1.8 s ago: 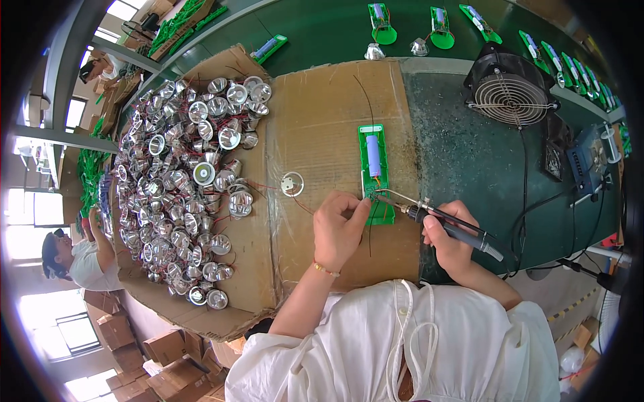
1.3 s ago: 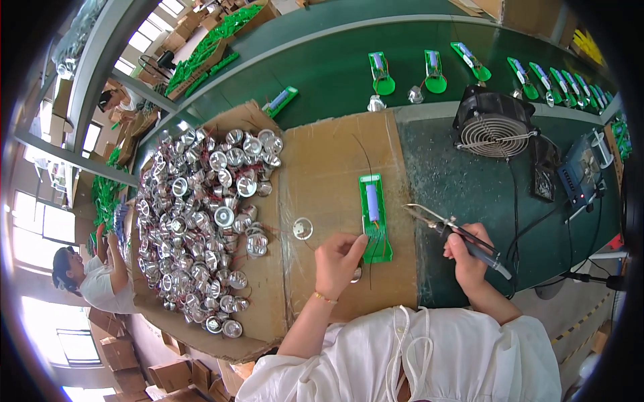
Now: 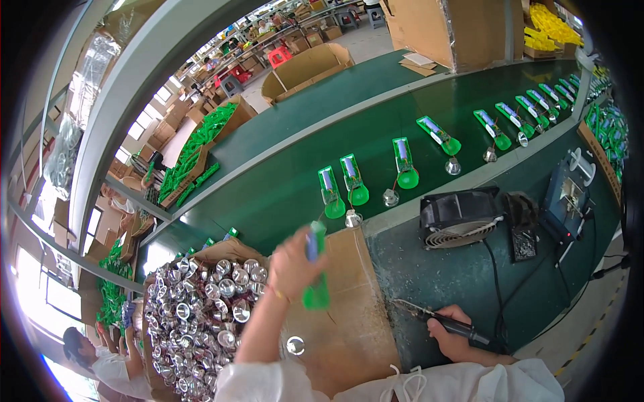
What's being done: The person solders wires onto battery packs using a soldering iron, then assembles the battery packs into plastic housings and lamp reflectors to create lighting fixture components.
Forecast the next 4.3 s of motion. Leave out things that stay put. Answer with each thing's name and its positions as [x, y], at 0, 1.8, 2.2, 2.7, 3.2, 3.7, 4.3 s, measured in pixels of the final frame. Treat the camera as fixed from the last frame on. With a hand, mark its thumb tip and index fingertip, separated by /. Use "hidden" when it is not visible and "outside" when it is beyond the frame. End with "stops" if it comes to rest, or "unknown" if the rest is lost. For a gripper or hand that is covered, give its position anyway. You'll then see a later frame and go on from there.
soldering iron: [450, 324] [430, 361] [432, 359] [432, 355] [432, 354] [432, 355] [432, 360]
green housing with battery: [316, 265] [355, 330] stops
silver lamp reflector: [295, 346] [353, 373] [358, 377] [357, 377] [349, 374] [357, 378] [358, 375]
left hand: [324, 257]/[308, 228] [344, 353]/[345, 355] [351, 357]/[349, 359] [352, 359]/[352, 358] [342, 363]/[343, 365] [347, 358]/[351, 359] [348, 357]/[348, 357]
right hand: [428, 320]/[436, 317] [410, 361]/[414, 353] [409, 358]/[417, 352] [410, 354]/[418, 350] [412, 355]/[420, 349] [411, 356]/[419, 350] [411, 361]/[418, 354]

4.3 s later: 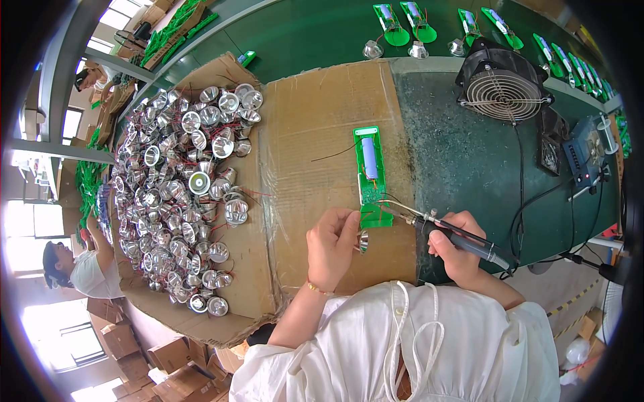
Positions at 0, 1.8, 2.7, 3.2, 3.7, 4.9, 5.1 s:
soldering iron: [456, 237] [458, 253] [461, 254] [454, 233] [450, 230] [457, 232] [456, 235]
left hand: [356, 212]/[354, 214] [357, 212]/[354, 216] [357, 212]/[354, 220] [359, 199]/[352, 210] [358, 199]/[352, 211] [361, 213]/[358, 211] [364, 209]/[361, 210]
right hand: [433, 231]/[439, 226] [431, 249]/[442, 242] [437, 249]/[444, 240] [428, 226]/[437, 222] [423, 223]/[432, 218] [435, 224]/[442, 219] [432, 227]/[440, 222]

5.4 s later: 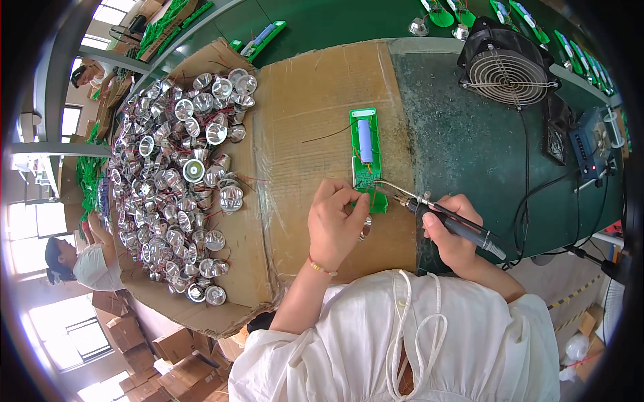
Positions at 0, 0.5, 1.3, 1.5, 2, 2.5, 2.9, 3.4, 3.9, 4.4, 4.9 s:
soldering iron: [454, 222] [457, 222] [464, 222] [466, 216] [478, 192] [477, 202] [482, 206] [483, 189] [486, 188] [477, 210] [445, 214]
green housing with battery: [367, 160] [367, 160] [367, 160] [367, 160] [367, 152] [385, 11] stops
green housing with battery: [263, 39] [263, 39] [263, 39] [263, 39] [263, 39] [284, 28] [298, 36] [365, 156] stops
silver lamp reflector: [364, 227] [364, 227] [366, 228] [363, 230] [368, 224] [360, 35] stops
silver lamp reflector: hidden hidden hidden hidden hidden hidden hidden hidden hidden [332, 217] [350, 221]
left hand: [365, 195]/[360, 196] [364, 193]/[359, 195] [365, 193]/[360, 195] [364, 195]/[359, 198] [361, 190]/[354, 196] [307, 26]/[297, 9] [307, 43]/[310, 17] [226, 88]/[180, 83] [260, 150]/[253, 148] [335, 196]/[329, 192] [352, 184]/[344, 188]
right hand: [427, 215]/[437, 211] [432, 213]/[440, 209] [438, 211]/[446, 205] [448, 205]/[455, 202] [471, 187]/[474, 187] [462, 195]/[469, 195] [461, 195]/[469, 194] [468, 181]/[472, 181] [469, 176]/[473, 176] [453, 202]/[462, 195] [418, 206]/[428, 201]

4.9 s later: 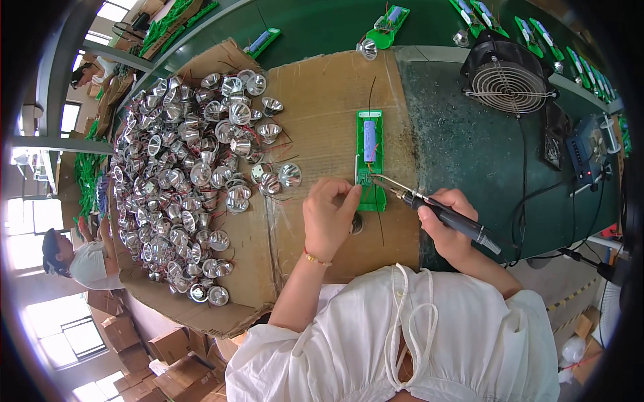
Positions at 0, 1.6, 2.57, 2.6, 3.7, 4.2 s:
soldering iron: [447, 216] [452, 218] [476, 204] [476, 204] [479, 199] [481, 198]
green housing with battery: [370, 160] [370, 160] [375, 134] [373, 122] [351, 14] [351, 14]
green housing with battery: [262, 42] [262, 42] [262, 42] [262, 42] [361, 148] [361, 156]
silver lamp reflector: [355, 223] hidden [364, 193] [357, 181] [334, 44] [334, 44]
left hand: [356, 187]/[349, 191] [367, 194]/[362, 196] [351, 172]/[344, 179] [346, 158]/[340, 166] [370, 153]/[338, 118] [271, 197]/[256, 186]
right hand: [421, 208]/[430, 204] [423, 210]/[432, 207] [462, 190]/[467, 190] [461, 191]/[466, 190] [462, 186]/[464, 186] [462, 183]/[464, 183]

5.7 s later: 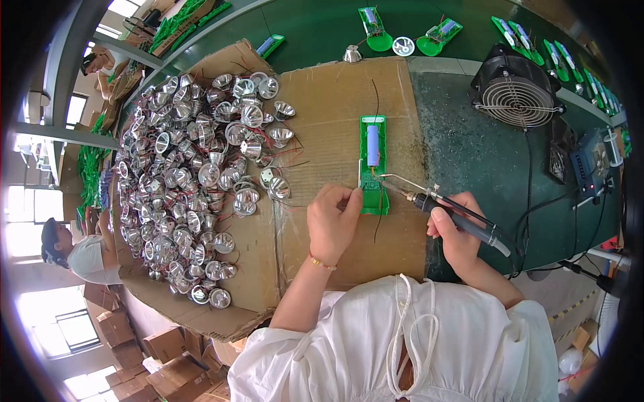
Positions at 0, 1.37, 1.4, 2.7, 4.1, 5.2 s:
soldering iron: [456, 219] [454, 220] [455, 222] [481, 230] [463, 239] [461, 232]
green housing with battery: [270, 46] [270, 46] [270, 46] [292, 35] [380, 172] [380, 172]
left hand: [358, 190]/[352, 196] [367, 190]/[362, 192] [366, 190]/[361, 192] [289, 41]/[282, 24] [355, 205]/[351, 206] [360, 201]/[355, 206]
right hand: [435, 208]/[442, 206] [430, 212]/[438, 210] [434, 211]/[441, 209] [457, 217]/[466, 213] [440, 231]/[449, 223] [439, 221]/[447, 218]

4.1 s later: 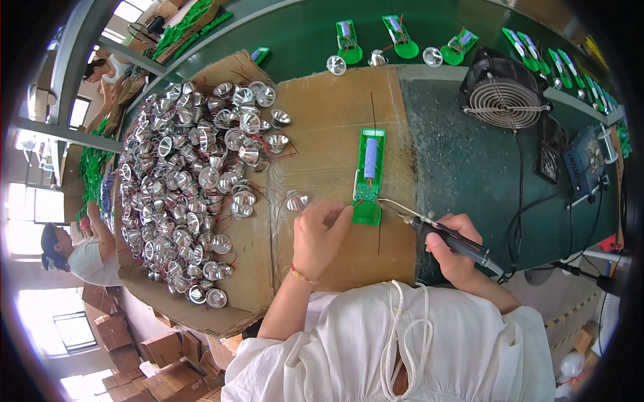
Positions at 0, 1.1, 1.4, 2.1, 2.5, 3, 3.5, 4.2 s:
soldering iron: [453, 240] [450, 233] [451, 233] [442, 228] [446, 230] [458, 229] [469, 212] [467, 210]
green housing with battery: [369, 176] [369, 176] [369, 176] [369, 176] [369, 176] [369, 176] [325, 52] [334, 30]
green housing with battery: [260, 55] [260, 55] [260, 55] [260, 55] [260, 55] [260, 55] [260, 55] [293, 51]
silver lamp reflector: hidden hidden [337, 220] hidden hidden [348, 238] [337, 86] [337, 59]
left hand: [347, 209]/[343, 210] [353, 205]/[348, 210] [357, 209]/[350, 203] [358, 205]/[352, 208] [358, 205]/[353, 209] [356, 201]/[350, 204] [315, 71]/[314, 78] [305, 48]/[292, 29]
right hand: [430, 232]/[438, 225] [428, 223]/[436, 220] [428, 223]/[436, 220] [417, 219]/[426, 218] [422, 220]/[430, 219] [438, 218]/[446, 215] [448, 202]/[455, 202] [453, 203]/[459, 202]

